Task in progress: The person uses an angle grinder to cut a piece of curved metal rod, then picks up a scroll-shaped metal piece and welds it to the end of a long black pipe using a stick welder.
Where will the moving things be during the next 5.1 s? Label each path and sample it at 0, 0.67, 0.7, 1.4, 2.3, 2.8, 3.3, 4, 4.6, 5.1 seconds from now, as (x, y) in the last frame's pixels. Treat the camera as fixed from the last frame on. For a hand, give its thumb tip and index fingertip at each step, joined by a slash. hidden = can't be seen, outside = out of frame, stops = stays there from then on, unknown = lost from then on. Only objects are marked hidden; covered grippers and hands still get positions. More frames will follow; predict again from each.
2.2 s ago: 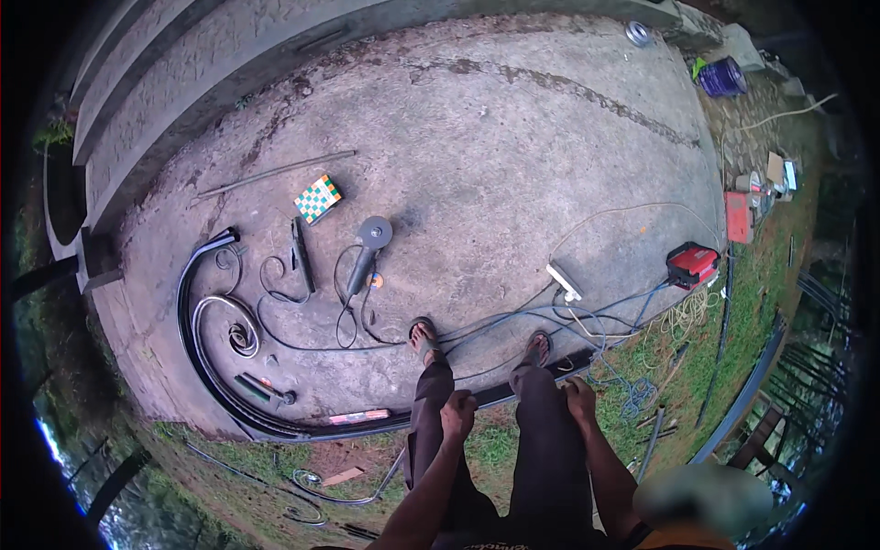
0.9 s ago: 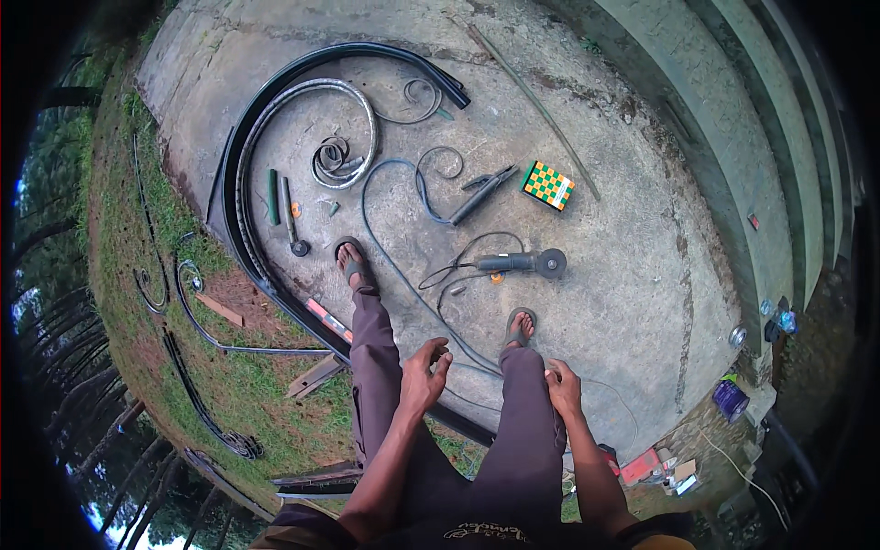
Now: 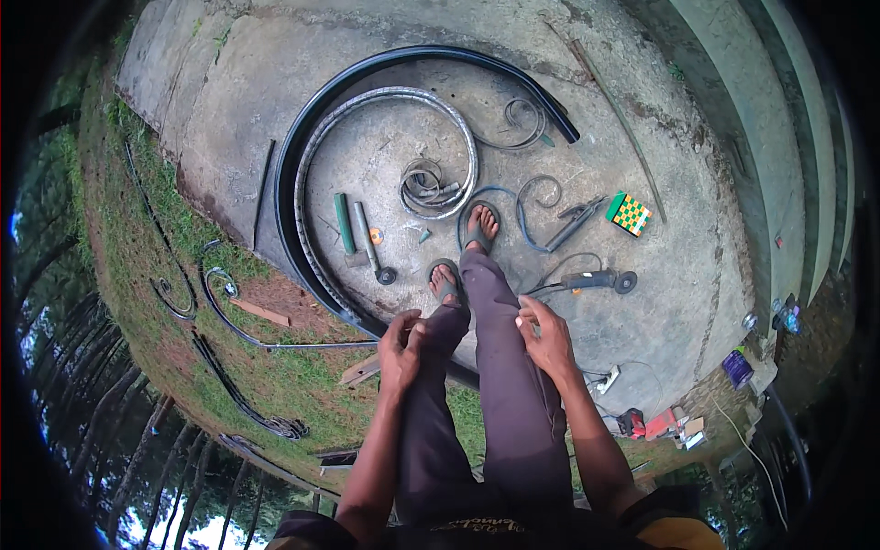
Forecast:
small scroll-shaped metal rod: (523, 120) (523, 120) (523, 120) (523, 120) (518, 118) (538, 129) (524, 126) stops
left hand: (417, 325)/(414, 315) (431, 152)/(438, 135) (440, 148)/(448, 130) (485, 150)/(494, 128) (503, 103)/(496, 96) (523, 115)/(521, 109) (510, 162)/(505, 102) (509, 155)/(502, 100) stops
right hand: (518, 319)/(521, 295) (510, 215)/(515, 199) (508, 210)/(513, 193) (503, 164)/(510, 158) (523, 148)/(528, 143) (536, 149)/(535, 142) (530, 143)/(523, 141) (529, 136)/(526, 132) (531, 137)/(530, 131) (532, 137)/(533, 131)

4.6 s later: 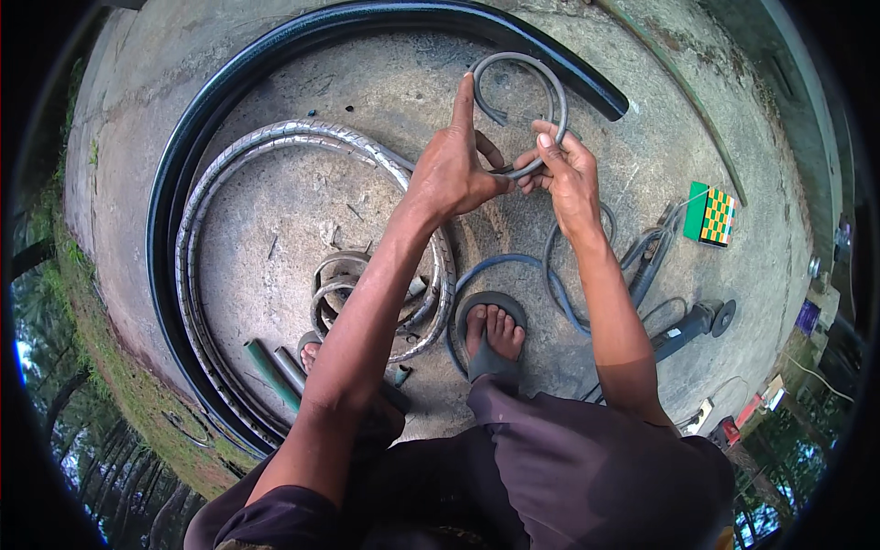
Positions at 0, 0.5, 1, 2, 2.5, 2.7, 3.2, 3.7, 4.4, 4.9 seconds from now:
small scroll-shaped metal rod: (517, 111) (519, 113) (507, 113) (505, 111) (504, 113) (502, 112) (489, 119) (490, 120) (489, 113) (495, 120)
welding electrode holder: (655, 253) (655, 253) (655, 253) (656, 254) (652, 262) (644, 263) (652, 249) (659, 240) (706, 185) (706, 185)
left hand: (506, 186)/(459, 80) (507, 186)/(460, 79) (499, 186)/(450, 80) (501, 183)/(449, 81) (502, 185)/(445, 85) (498, 184)/(445, 81) (490, 191)/(434, 89) (497, 189)/(436, 92) (493, 183)/(435, 83) (498, 190)/(445, 85)
right hand: (542, 133)/(534, 126) (546, 133)/(540, 122) (537, 132)/(532, 119) (646, 235)/(678, 233) (637, 245)/(647, 249) (629, 246)/(633, 251) (620, 247)/(639, 258) (630, 249)/(658, 244) (578, 205)/(596, 175) (574, 155)/(578, 142)

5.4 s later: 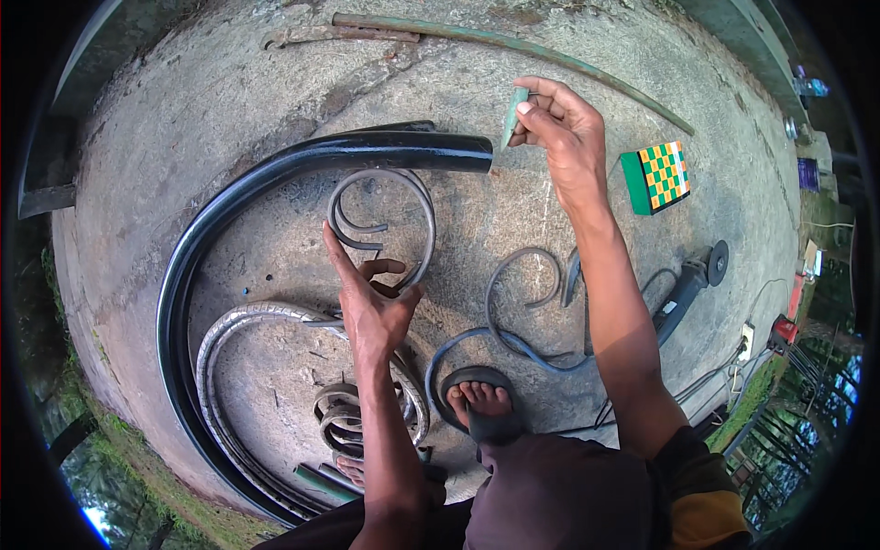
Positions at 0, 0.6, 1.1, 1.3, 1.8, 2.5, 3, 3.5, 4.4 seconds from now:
small green pointed piece: (514, 115) (448, 96) (444, 110) (449, 116) (453, 132) (438, 193) (442, 180) (437, 178) (511, 215)
right hand: (514, 110)/(512, 82) (449, 95)/(439, 75) (449, 114)/(433, 89) (456, 119)/(438, 93) (469, 143)/(447, 113) (461, 214)/(442, 191) (465, 199)/(445, 181) (466, 196)/(442, 181) (525, 224)/(519, 202)

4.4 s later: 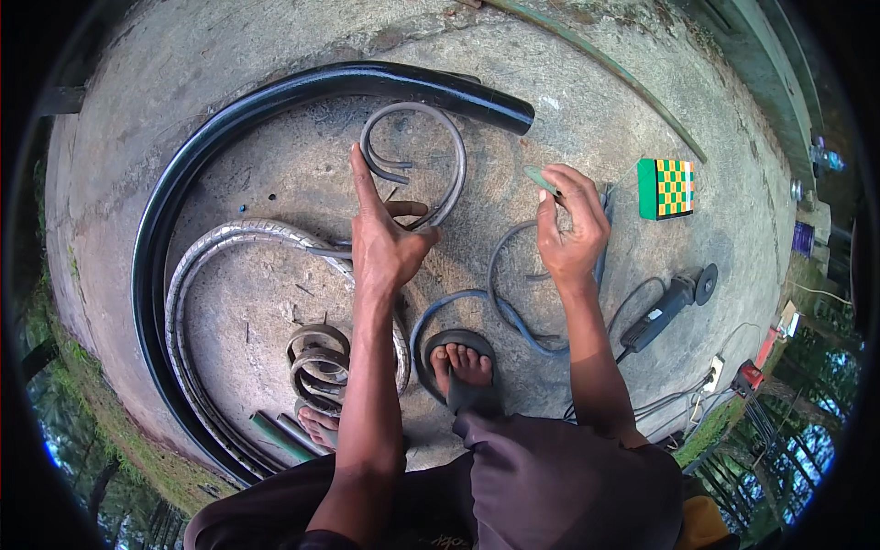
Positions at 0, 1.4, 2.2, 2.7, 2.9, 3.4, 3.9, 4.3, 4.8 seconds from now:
welding electrode holder: hidden (596, 249) (547, 222) (545, 220) (537, 222) (525, 220) (521, 216) stops
small green pointed piece: (540, 179) (495, 201) (495, 201) (495, 201) (495, 201) hidden hidden hidden hidden
right hand: (548, 194)/(548, 170) (582, 274)/(592, 249) (559, 270)/(572, 240) (558, 269)/(568, 238) (557, 267)/(561, 240) (546, 266)/(548, 237) (544, 265)/(538, 238) (544, 262)/(532, 241) (541, 256)/(528, 240)

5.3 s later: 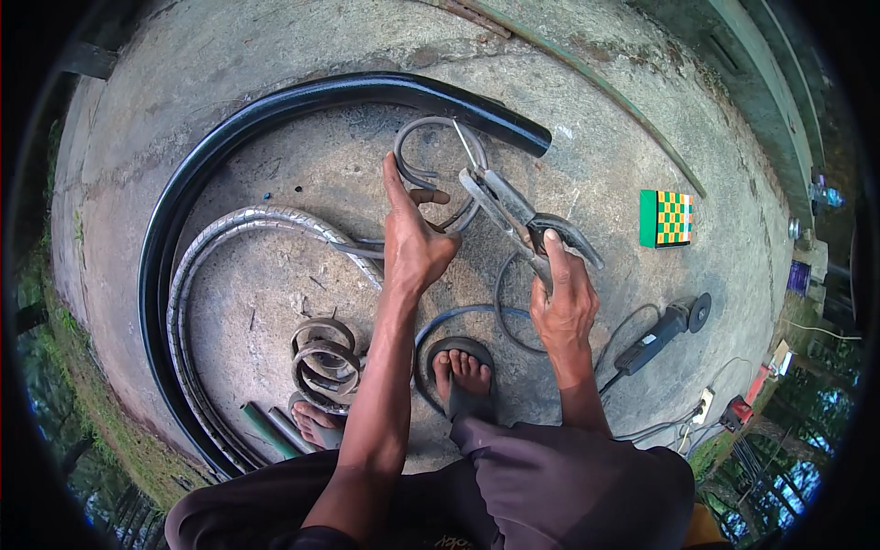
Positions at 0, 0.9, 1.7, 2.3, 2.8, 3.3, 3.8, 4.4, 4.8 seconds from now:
left hand: (453, 230)/(382, 155) (474, 216)/(387, 157) (468, 217)/(383, 158) (467, 214)/(382, 154) (465, 217)/(378, 156) stops
right hand: (542, 275)/(547, 232) (542, 267)/(518, 236) (531, 272)/(523, 226) (531, 261)/(512, 229) (540, 262)/(517, 233) (546, 256)/(524, 227) (546, 261)/(520, 236) stops

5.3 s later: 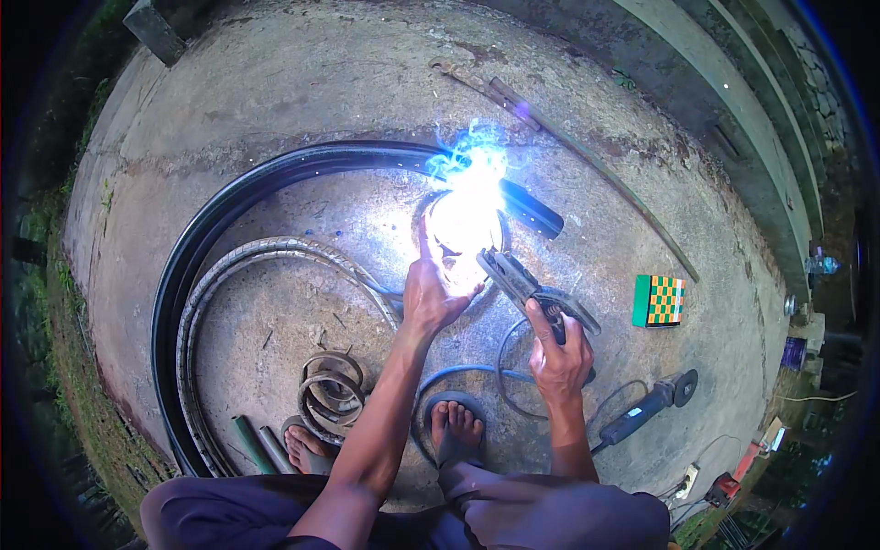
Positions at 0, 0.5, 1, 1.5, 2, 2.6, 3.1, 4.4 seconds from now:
right hand: (550, 333)/(528, 303) (548, 326)/(529, 299) (553, 324)/(545, 297) (550, 322)/(540, 295) (546, 323)/(534, 294) stops

